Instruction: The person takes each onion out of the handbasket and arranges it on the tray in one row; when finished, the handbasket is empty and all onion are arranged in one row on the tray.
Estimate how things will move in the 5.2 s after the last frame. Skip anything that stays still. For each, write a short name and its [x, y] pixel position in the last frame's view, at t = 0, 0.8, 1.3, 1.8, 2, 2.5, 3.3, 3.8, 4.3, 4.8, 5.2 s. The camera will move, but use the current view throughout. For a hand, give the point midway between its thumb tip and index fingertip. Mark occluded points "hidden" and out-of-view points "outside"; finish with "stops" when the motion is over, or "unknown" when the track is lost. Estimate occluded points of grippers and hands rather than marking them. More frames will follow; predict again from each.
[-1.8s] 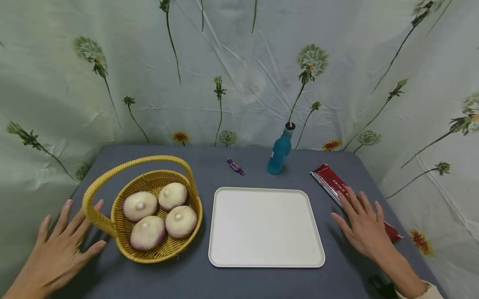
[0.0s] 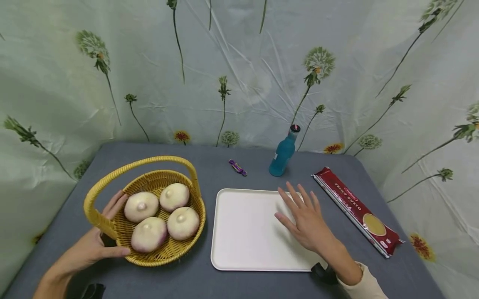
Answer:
right hand: [276, 203] [235, 206] [214, 213] [192, 221] [183, 222] [173, 220] [167, 224] stops

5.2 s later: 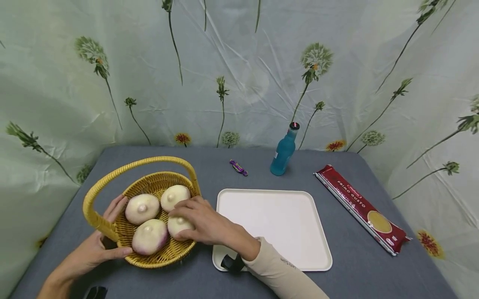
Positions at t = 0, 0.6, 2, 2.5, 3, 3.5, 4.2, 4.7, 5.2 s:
peeled onion: [182, 225] [182, 224] [181, 220] [184, 220] [194, 216] [208, 211] [224, 200] [228, 200] [229, 202]
right hand: [168, 228] [170, 223] [169, 221] [172, 224] [183, 220] [198, 214] [215, 201] [220, 199] [222, 200]

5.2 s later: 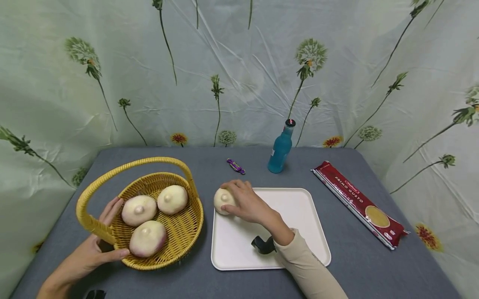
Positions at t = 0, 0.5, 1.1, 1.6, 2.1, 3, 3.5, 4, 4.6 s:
right hand: [219, 199] [220, 193] [220, 192] [221, 190] [214, 190] [175, 222] [156, 235] [145, 235] [137, 239]

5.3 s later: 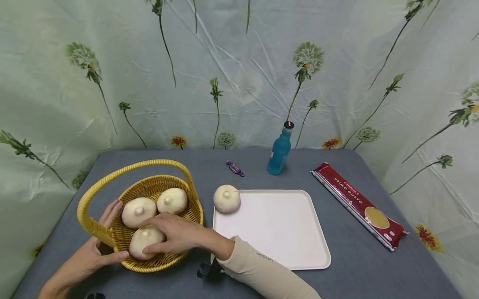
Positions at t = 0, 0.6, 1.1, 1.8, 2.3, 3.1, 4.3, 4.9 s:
peeled onion: [147, 243] [148, 245] [149, 243] [149, 242] [152, 233] [163, 228] [212, 212] [225, 201]
right hand: [137, 241] [140, 242] [135, 244] [135, 243] [139, 232] [148, 230] [198, 213] [214, 201]

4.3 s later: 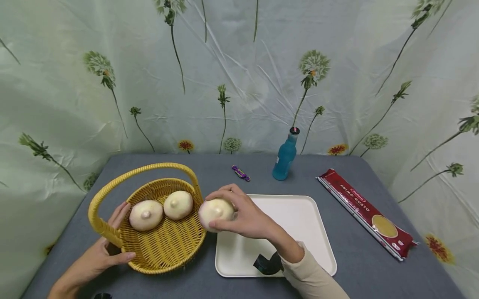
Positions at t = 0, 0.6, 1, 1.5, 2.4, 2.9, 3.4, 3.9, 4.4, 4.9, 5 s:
peeled onion: [217, 215] [230, 204] [240, 198] [250, 191] [257, 192] [258, 194] [258, 201] stops
right hand: [204, 215] [219, 204] [232, 196] [244, 188] [250, 190] [252, 191] [252, 197] [252, 199] [252, 199] [251, 195] [251, 195]

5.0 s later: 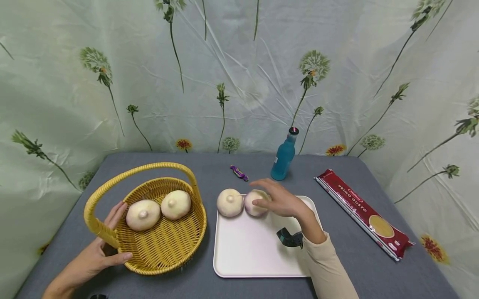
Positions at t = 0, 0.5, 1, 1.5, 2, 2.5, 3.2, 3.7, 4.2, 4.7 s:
peeled onion: [176, 204] [176, 204] [176, 204] [176, 204] [176, 204] [176, 204] [176, 204] [175, 209] [174, 216] [173, 222]
right hand: [249, 195] [240, 199] [228, 206] [209, 216] [186, 226] [167, 227] [159, 214] [160, 213] [162, 219] [162, 224]

